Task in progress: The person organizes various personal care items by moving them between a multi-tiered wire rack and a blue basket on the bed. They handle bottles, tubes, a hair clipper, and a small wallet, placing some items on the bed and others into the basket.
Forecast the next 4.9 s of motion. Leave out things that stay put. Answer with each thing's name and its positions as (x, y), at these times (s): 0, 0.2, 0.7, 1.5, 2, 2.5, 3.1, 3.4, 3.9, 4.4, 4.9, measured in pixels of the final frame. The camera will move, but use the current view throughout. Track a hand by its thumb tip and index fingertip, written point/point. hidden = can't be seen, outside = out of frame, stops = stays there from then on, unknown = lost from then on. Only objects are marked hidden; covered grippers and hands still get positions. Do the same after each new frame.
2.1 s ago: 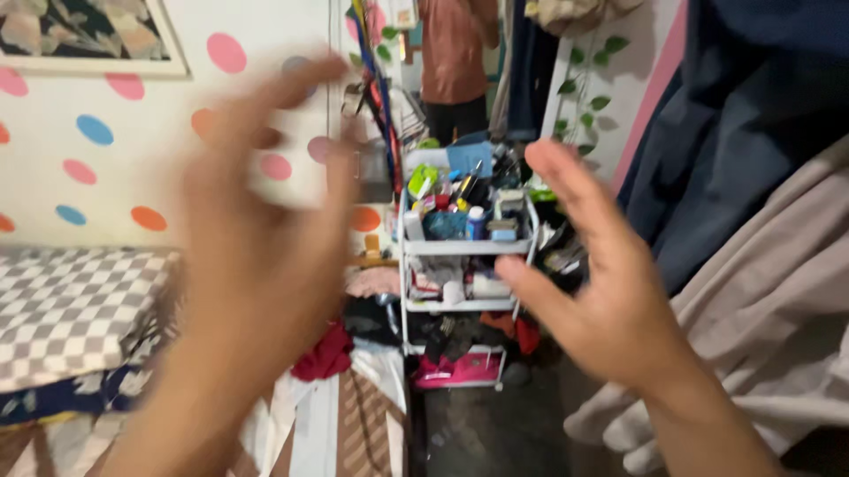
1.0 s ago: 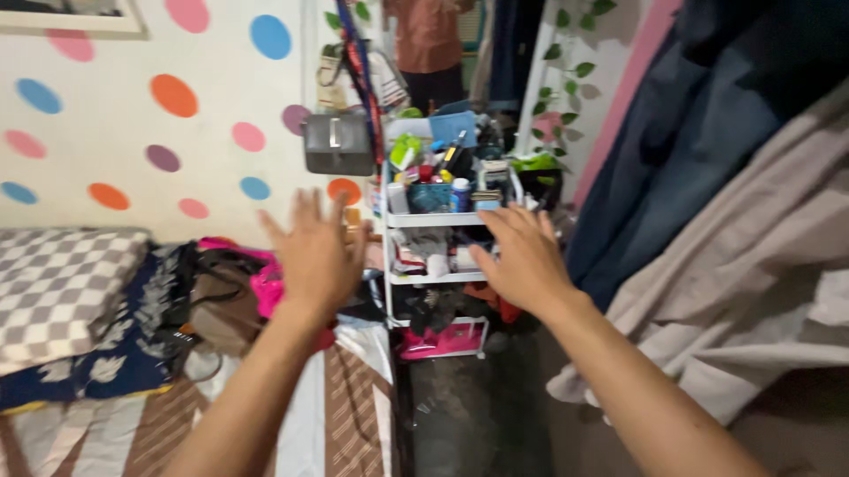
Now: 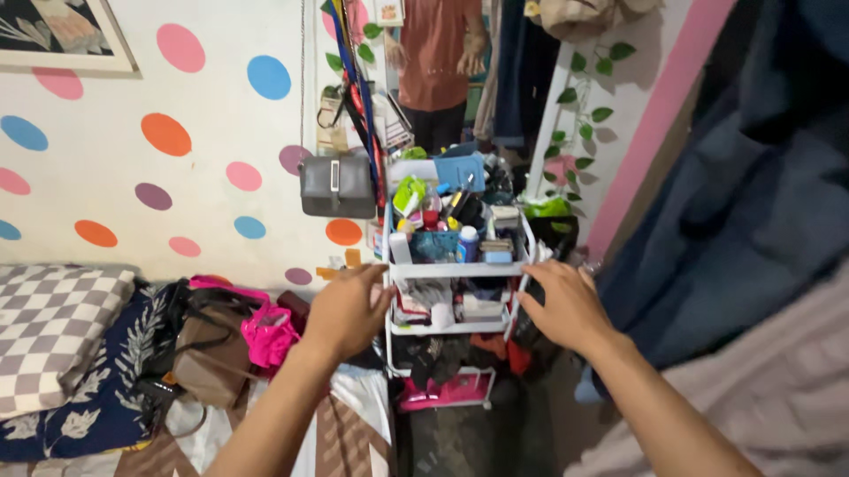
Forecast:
blue booklet: (459, 174) (459, 174) (459, 174) (459, 174) (459, 174) (460, 171) (441, 180) (432, 197) stops
left hand: (393, 287)/(384, 265) (396, 274)/(389, 256) (386, 220)/(380, 204) (388, 180)/(385, 173) (392, 178)/(389, 174) (399, 172)/(398, 166) (394, 173)/(390, 172) (391, 178)/(388, 193) (393, 189)/(386, 207) (386, 201)/(383, 206) (386, 203)/(382, 205)
right hand: (522, 295)/(526, 267) (504, 272)/(509, 251) (493, 235)/(497, 217) (503, 199)/(506, 190) (490, 188)/(490, 184) (474, 143)/(476, 140) (460, 172)/(465, 170) (497, 188)/(494, 198) (471, 192)/(484, 209) (489, 208)/(483, 211) (482, 221)/(484, 218)

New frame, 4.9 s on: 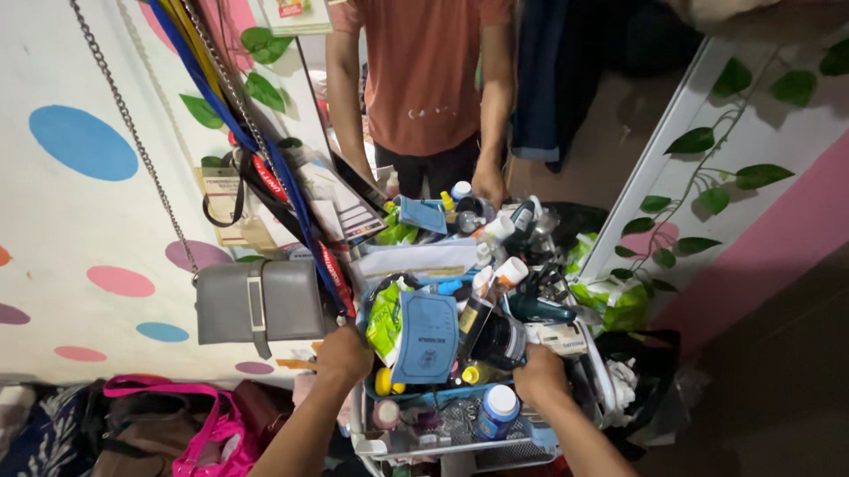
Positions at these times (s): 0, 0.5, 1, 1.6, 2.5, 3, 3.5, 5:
blue plastic basket of toiletries: (444, 342) (444, 337) (450, 338) (457, 349) (488, 423) outside outside outside
left hand: (362, 348)/(356, 345) (359, 341)/(359, 339) (364, 334)/(362, 332) (355, 343)/(350, 345) (352, 425)/(347, 428) outside outside outside
right hand: (521, 371)/(523, 358) (523, 364)/(525, 345) (533, 367)/(519, 349) (552, 389)/(535, 366) outside/(608, 443) outside outside outside

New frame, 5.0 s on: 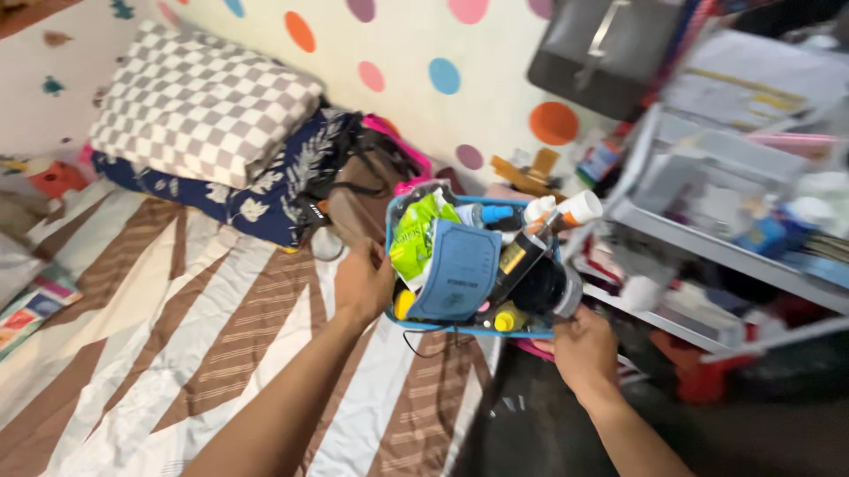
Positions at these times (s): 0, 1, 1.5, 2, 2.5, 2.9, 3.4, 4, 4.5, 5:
blue plastic basket of toiletries: (474, 272) (391, 333) (390, 335) (393, 322) (393, 322) hidden hidden hidden hidden hidden
white and green wipes pack: hidden hidden hidden hidden (826, 202) (826, 202) (826, 202) (826, 202) (822, 198) outside
left hand: (392, 254)/(381, 261) (345, 342)/(343, 343) (344, 348)/(343, 348) (362, 320)/(363, 301) (540, 215)/(552, 188) (771, 126)/(806, 97) outside outside (802, 176)/(808, 170) (817, 163)/(819, 152)
right hand: (557, 318)/(546, 301) (446, 352)/(441, 341) (442, 345)/(437, 335) (426, 321)/(424, 297) (578, 237)/(583, 209) (818, 169)/(828, 140) outside outside outside outside

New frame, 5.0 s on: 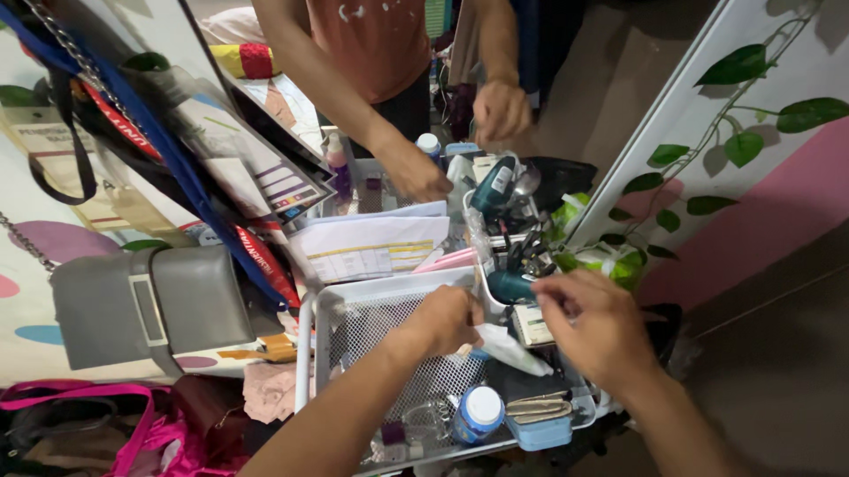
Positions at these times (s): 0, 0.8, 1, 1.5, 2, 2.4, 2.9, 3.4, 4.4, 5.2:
white holder with teal clipper and tools: (511, 285) (511, 285) (511, 285) (513, 294) (514, 288) (516, 289) (519, 280) (512, 267) (493, 276) outside
white and green wipes pack: (511, 350) (521, 361) (518, 361) (524, 368) stops
small white and blue Philips box: (533, 326) (533, 326) (533, 326) (533, 326) (533, 326) (533, 326) (533, 326) (534, 319) (530, 316) (516, 295)
left hand: (477, 347)/(471, 332) (464, 300)/(467, 298) (470, 276)/(471, 280) (481, 275)/(480, 284) (486, 283)/(481, 303) (485, 278)/(491, 282) (482, 271)/(488, 274) (476, 257)/(485, 265) (428, 265)/(446, 273) outside
right hand: (542, 303)/(539, 289) (547, 372)/(548, 361) (552, 387)/(544, 360) (569, 315)/(574, 285) (571, 311)/(575, 278) (585, 297)/(579, 258) (610, 318)/(616, 276) (542, 346)/(567, 292) (544, 338)/(550, 298) outside

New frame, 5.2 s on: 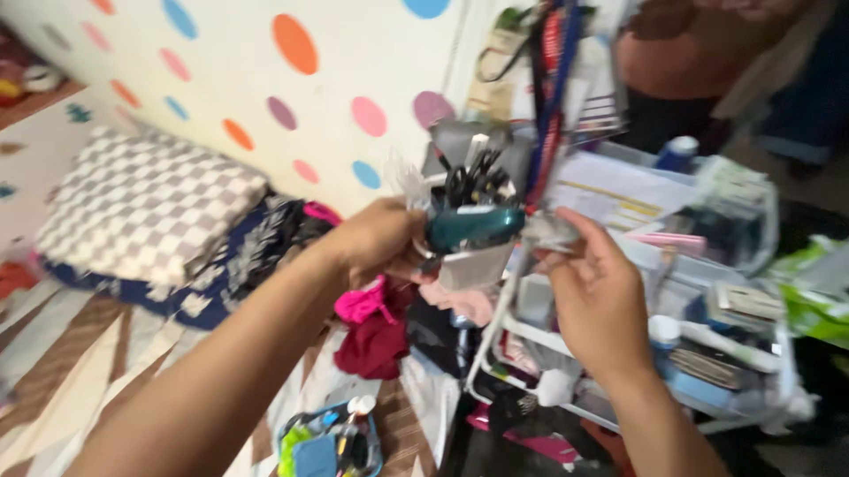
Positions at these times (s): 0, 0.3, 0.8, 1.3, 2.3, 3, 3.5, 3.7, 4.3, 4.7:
white holder with teal clipper and tools: (474, 236) (393, 304) (399, 360) (409, 381) (411, 352) stops
tall white box and purple pump bottle: (535, 297) (535, 297) (535, 297) (535, 297) (535, 297) (535, 297) (535, 297) (535, 297) (524, 271) (540, 271)
clear perfume bottle with purple cap: (570, 323) (570, 323) (570, 323) (570, 323) (570, 323) (570, 323) (570, 323) (570, 323) (570, 323) (555, 305)
left hand: (426, 218)/(436, 234) (359, 298)/(373, 292) (376, 353)/(383, 356) (392, 374)/(401, 370) (386, 341)/(382, 340) (499, 236)/(515, 216) (514, 281)/(554, 227) (517, 269)/(537, 228) (541, 258)/(556, 226) (559, 258)/(575, 226)
right hand: (554, 258)/(555, 215) (441, 334)/(438, 294) (422, 382)/(423, 367) (428, 404)/(431, 387) (407, 354)/(408, 331) (527, 256)/(526, 229) (631, 256)/(634, 233) (630, 246)/(633, 224) (596, 256)/(586, 242) (588, 299)/(580, 292)

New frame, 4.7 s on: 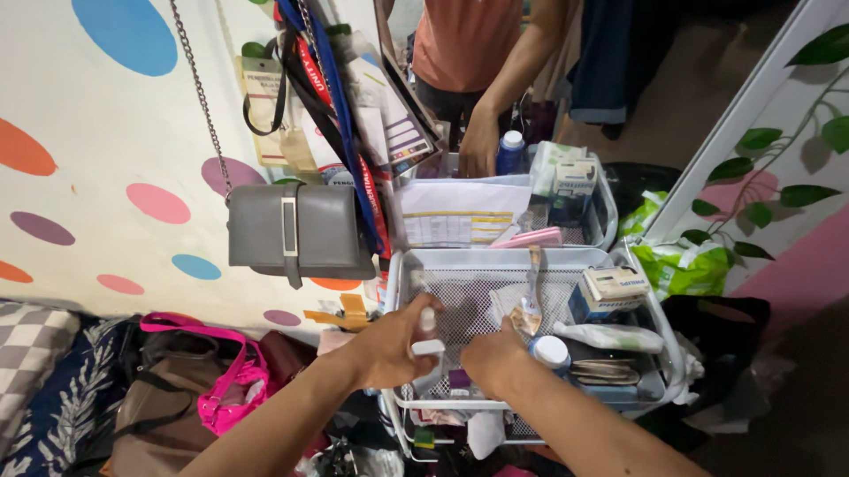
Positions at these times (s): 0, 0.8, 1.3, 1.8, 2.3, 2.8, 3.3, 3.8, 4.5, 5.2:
tall white box and purple pump bottle: (426, 358) (461, 332) (474, 326) (453, 319) (436, 325) (345, 336) outside outside outside outside
clear perfume bottle with purple cap: (462, 379) (486, 262) (504, 260) (477, 256) (452, 260) (324, 265) outside outside outside outside
small white and blue Philips box: (609, 291) (609, 291) (602, 292) (593, 292) (574, 267) (440, 235) (223, 449) outside outside outside
left hand: (431, 364)/(438, 311) (485, 316)/(503, 276) (510, 304)/(531, 249) (479, 295)/(500, 243) (453, 304)/(469, 242) (332, 347)/(334, 254) outside outside outside outside
right hand: (488, 379)/(478, 368) (493, 296)/(492, 259) (564, 299)/(555, 242) (623, 309)/(595, 253) (586, 296)/(574, 240) (425, 315)/(409, 238) outside outside outside outside

